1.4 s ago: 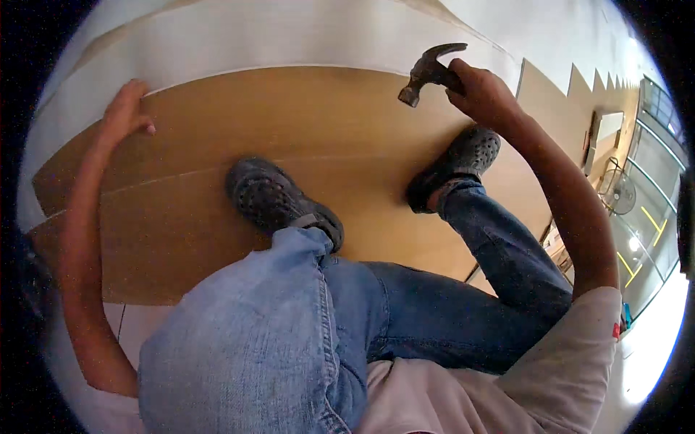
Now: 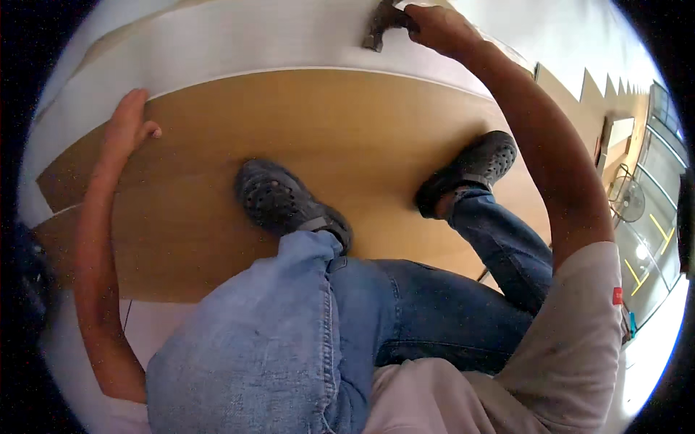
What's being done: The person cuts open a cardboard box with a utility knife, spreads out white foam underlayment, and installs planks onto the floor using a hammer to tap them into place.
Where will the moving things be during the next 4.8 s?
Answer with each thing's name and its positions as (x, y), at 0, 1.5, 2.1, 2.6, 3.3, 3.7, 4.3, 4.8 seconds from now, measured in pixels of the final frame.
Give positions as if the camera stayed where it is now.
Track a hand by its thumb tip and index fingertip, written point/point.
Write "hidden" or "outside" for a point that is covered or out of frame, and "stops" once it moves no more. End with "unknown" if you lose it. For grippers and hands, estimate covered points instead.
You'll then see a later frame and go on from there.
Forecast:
claw hammer: (396, 20) (375, 31) (404, 32) (449, 83) (424, 225) (419, 240) stops
wood-look floor plank: (309, 115) (326, 124) (326, 124) (326, 124) (353, 118) (316, 127) (258, 131) (235, 135)
left hand: (147, 127)/(143, 90) (169, 170)/(154, 157) (207, 151)/(191, 135) (167, 152)/(154, 140) (124, 117)/(119, 115) (129, 135)/(125, 121) (121, 140)/(110, 135) (141, 139)/(131, 121)
right hand: (410, 33)/(408, 21) (379, 55)/(393, 38) (407, 50)/(419, 40) (437, 99)/(454, 97) (416, 232)/(426, 229) (433, 192)/(439, 194) (359, 98)/(366, 80) (369, 99)/(373, 79)

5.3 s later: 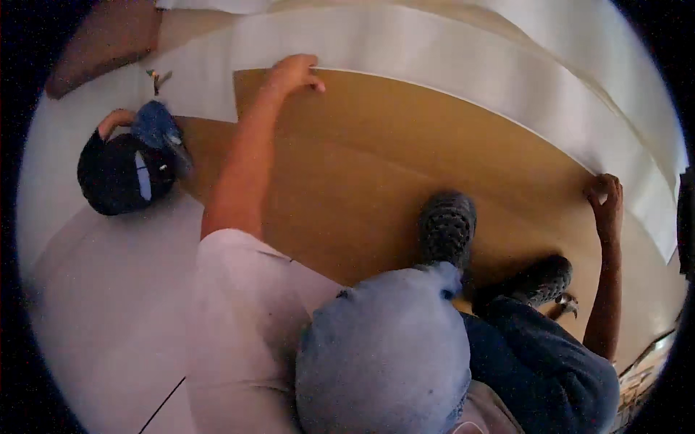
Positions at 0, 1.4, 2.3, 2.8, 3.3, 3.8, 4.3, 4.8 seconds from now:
wood-look floor plank: (440, 136) (461, 132) (490, 131) (503, 132) (522, 151) (531, 171) (531, 175) (521, 170)
left hand: (322, 88)/(311, 69) (347, 138)/(340, 122) (342, 84)/(352, 59) (357, 79)/(361, 59) (376, 77)/(372, 59) (475, 110)/(480, 96) (508, 124)/(513, 111) (501, 124)/(505, 111)
right hand: (593, 193)/(600, 176) (585, 174)/(586, 166) (432, 102)/(436, 82) (451, 101)/(458, 85) (458, 105)/(461, 85) (550, 152)/(557, 139) (591, 185)/(599, 176) (588, 192)/(598, 179)

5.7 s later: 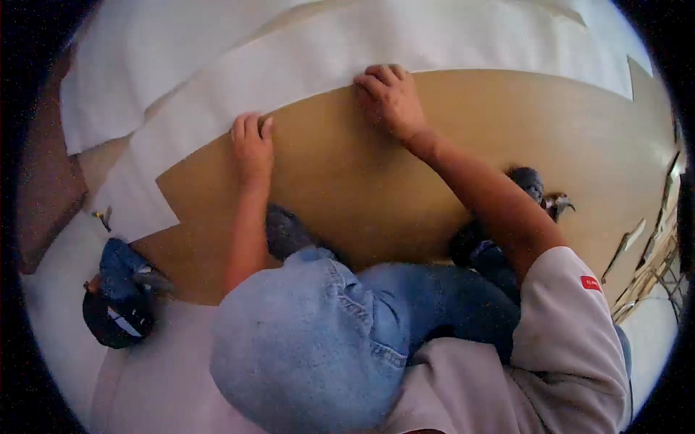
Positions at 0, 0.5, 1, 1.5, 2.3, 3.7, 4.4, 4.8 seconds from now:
wood-look floor plank: (396, 125) (401, 122) (409, 112) stops
left hand: (265, 120)/(255, 115) (285, 126)/(273, 111) (216, 160)/(191, 155) (232, 184)/(214, 176) (352, 5)/outside (296, 32)/(293, 9) (606, 23)/(611, 22) unknown
right hand: (362, 90)/(358, 79) (386, 98)/(370, 79) (353, 121)/(341, 89) (458, 128)/(446, 102) (555, 116)/(566, 101) (618, 96)/(627, 99) (615, 111)/(622, 114) (614, 115)/(620, 116)

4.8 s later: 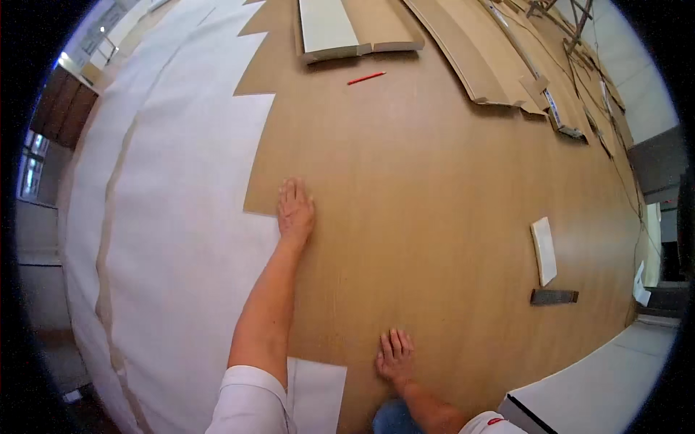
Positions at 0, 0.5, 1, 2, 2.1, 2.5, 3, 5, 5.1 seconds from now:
wood-look floor plank: (326, 24) (326, 24) (321, 15) (355, 68) (362, 91) (360, 158) (281, 414) (249, 195) (243, 202)
left hand: (310, 199)/(301, 181) (313, 192)/(302, 173) (313, 203)/(301, 183) (315, 196)/(304, 177) (312, 196)/(302, 177) (319, 191)/(327, 190) (287, 409)/(279, 401) (211, 291)/(212, 307) (209, 313)/(208, 331)
right hand: (383, 351)/(385, 335) (388, 274)/(387, 260) (351, 50)/(361, 46) (412, 198)/(413, 199) (412, 233)/(412, 230) (389, 367)/(389, 354) (354, 391)/(348, 380) (311, 92)/(316, 103) (294, 123)/(296, 133)

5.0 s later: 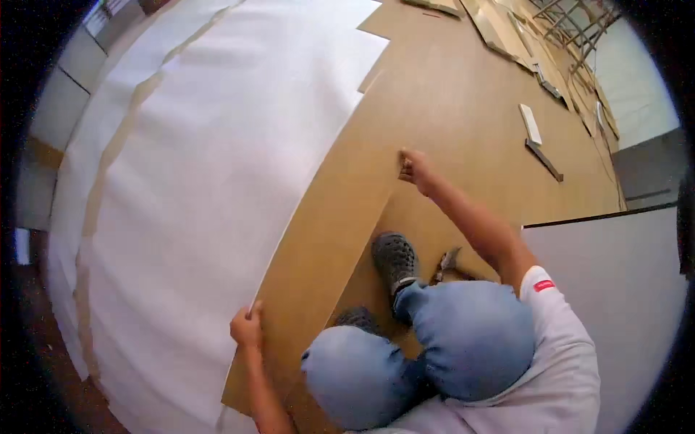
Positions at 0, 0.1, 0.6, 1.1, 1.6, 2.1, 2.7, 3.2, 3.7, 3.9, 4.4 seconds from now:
claw hammer: (456, 269) (456, 269) (456, 269) (456, 269) (456, 269) (456, 269) (456, 269) (446, 300) (425, 255) (368, 141) (287, 93)
wood-look floor plank: (331, 228) (315, 229) (312, 243) (309, 244) (309, 244) (307, 248) (290, 263) (292, 259) (303, 249) (311, 242) (316, 244)
left hand: (258, 303)/(252, 317) (246, 321)/(239, 338) (242, 339)/(236, 356) (235, 340)/(229, 357) (231, 354)/(225, 369) (232, 352)/(229, 363) (234, 329)/(231, 339) (246, 344)/(228, 334) (247, 350)/(227, 342) (249, 350)/(229, 343) (243, 356)/(223, 345)
right hand: (403, 148)/(403, 159) (375, 167)/(372, 176) (360, 188)/(356, 198) (358, 190)/(353, 198) (358, 192)/(355, 203) (354, 194)/(364, 209) (355, 189)/(368, 200) (462, 293)/(468, 287) (440, 265)/(438, 249) (390, 151)/(394, 142) (305, 100)/(304, 101)

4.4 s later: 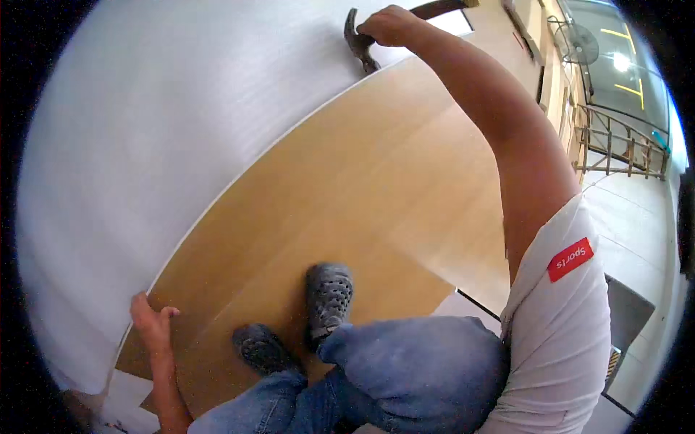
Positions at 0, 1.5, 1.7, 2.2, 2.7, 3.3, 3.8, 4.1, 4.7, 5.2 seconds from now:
claw hammer: (386, 26) (398, 66) (439, 147) (419, 227) (409, 222) (361, 314) stops
wood-look floor plank: (282, 195) (285, 199) (280, 195) (230, 236) (197, 280) (198, 281) (203, 285) (196, 285) (202, 281) (220, 263)
left hand: (168, 310)/(147, 295) (168, 303)/(151, 286) (171, 303)/(150, 286) (178, 284)/(152, 267) (141, 293)/(134, 295) (117, 328)/(111, 319) (122, 337)/(118, 329) (124, 346)/(117, 338) (130, 344)/(123, 333) (141, 321)/(131, 315)
right hand: (374, 34)/(371, 32) (400, 64)/(400, 53) (417, 135)/(422, 123) (420, 201)/(423, 192) (416, 181)/(424, 175) (239, 198)/(221, 189) (260, 198)/(242, 185) (253, 190)/(236, 177) (261, 183)/(243, 177) (268, 190)/(244, 179)

